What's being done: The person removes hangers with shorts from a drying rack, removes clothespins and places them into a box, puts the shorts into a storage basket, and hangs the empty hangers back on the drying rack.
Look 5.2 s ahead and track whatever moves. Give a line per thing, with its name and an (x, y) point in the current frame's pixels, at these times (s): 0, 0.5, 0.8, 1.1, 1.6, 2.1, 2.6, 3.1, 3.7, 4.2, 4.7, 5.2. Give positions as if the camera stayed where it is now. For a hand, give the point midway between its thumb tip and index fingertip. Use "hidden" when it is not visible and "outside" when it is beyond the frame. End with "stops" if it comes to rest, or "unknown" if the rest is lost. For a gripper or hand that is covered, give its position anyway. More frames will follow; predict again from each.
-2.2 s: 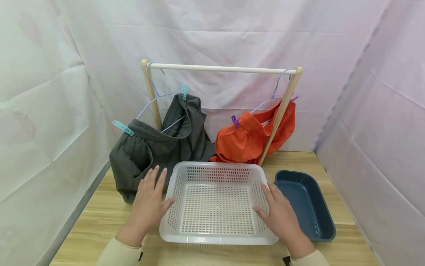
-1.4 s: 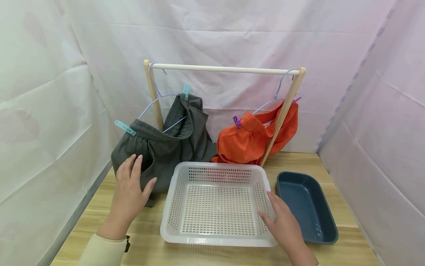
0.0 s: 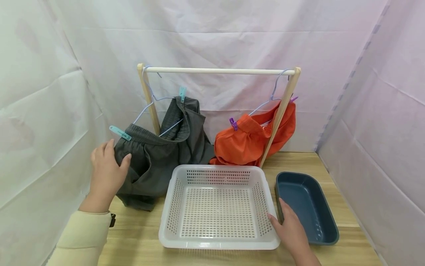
dark gray shorts: (160, 154) (160, 154) (160, 154) (160, 154) (160, 154) (160, 154) (159, 152) (158, 150) (156, 150) (154, 152) (150, 153) (141, 152)
light blue wire hanger: (154, 111) (154, 111) (154, 111) (154, 111) (154, 111) (155, 112) (154, 109) (151, 104) (147, 102) (142, 107) (124, 108) (107, 106)
teal clothespin: (183, 95) (183, 95) (183, 94) (182, 94) (182, 94) (185, 95) (185, 92) (183, 88) (181, 84) (180, 87) (169, 85) (157, 79)
teal clothespin: (120, 133) (120, 133) (121, 133) (121, 133) (120, 133) (119, 132) (117, 130) (113, 126) (105, 128) (98, 135) (80, 140) (61, 145)
left hand: (118, 148) (120, 146) (119, 144) (117, 144) (116, 144) (115, 144) (113, 141) (108, 139) (101, 139) (95, 147) (78, 153) (61, 157)

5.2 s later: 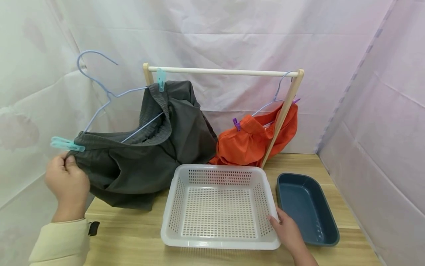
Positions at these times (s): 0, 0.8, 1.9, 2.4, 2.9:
dark gray shorts: (145, 151) (136, 148) (124, 138) hidden hidden
light blue wire hanger: (112, 106) (75, 97) (22, 67) hidden hidden
teal clothespin: (161, 80) (136, 62) (104, 24) hidden hidden
teal clothespin: (68, 144) (34, 147) outside hidden hidden
left hand: (67, 155) (38, 153) outside unknown

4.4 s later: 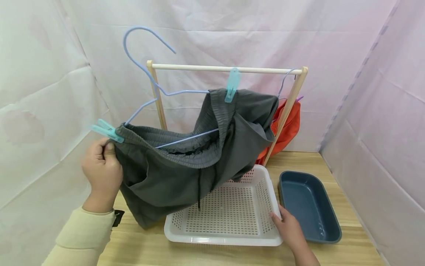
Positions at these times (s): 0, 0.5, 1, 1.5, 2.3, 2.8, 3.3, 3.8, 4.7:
dark gray shorts: hidden (203, 179) (212, 186) (215, 189) (214, 194) (214, 197) stops
light blue wire hanger: hidden (188, 122) (207, 138) (219, 152) (226, 164) (231, 171) (230, 174) (228, 176) (225, 180)
teal clothespin: hidden (249, 108) (259, 129) (266, 147) (267, 163) (270, 175) (268, 178) (267, 180) (265, 183)
teal clothespin: hidden (132, 140) (153, 153) (166, 163) (175, 171) (183, 174) (184, 176) (183, 179) (181, 183)

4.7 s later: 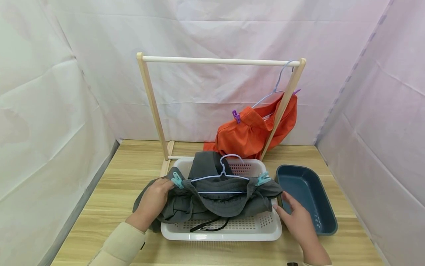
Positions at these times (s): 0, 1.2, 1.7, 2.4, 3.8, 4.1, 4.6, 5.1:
right hand: (280, 200) (270, 180) (267, 177) (266, 180) stops

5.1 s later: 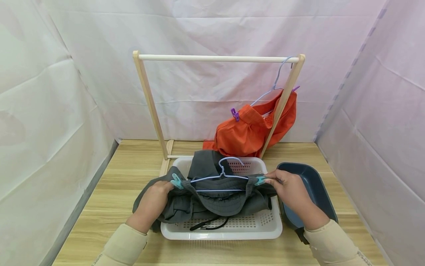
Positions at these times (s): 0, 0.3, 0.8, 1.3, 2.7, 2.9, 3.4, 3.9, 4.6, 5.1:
teal clothespin: (261, 180) (262, 180) (263, 180) (265, 178) (281, 169) (282, 169) (285, 168) (288, 168) (289, 169) (291, 172)
right hand: (266, 181) (267, 181) (268, 182) (272, 180) (288, 171) (289, 170) (290, 170) (291, 169) (291, 170) (291, 173)

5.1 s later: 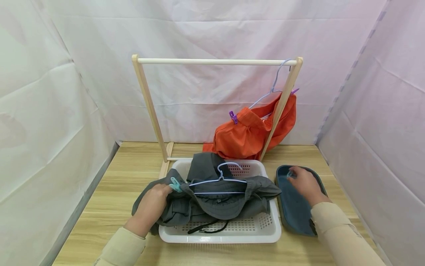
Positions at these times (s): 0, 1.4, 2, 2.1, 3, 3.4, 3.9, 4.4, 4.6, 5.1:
teal clothespin: (290, 174) hidden hidden hidden hidden hidden hidden hidden hidden (287, 188)
right hand: (291, 176) (294, 180) (293, 179) (292, 179) (287, 181) (287, 183) (287, 185) (288, 184) (289, 183) (288, 179)

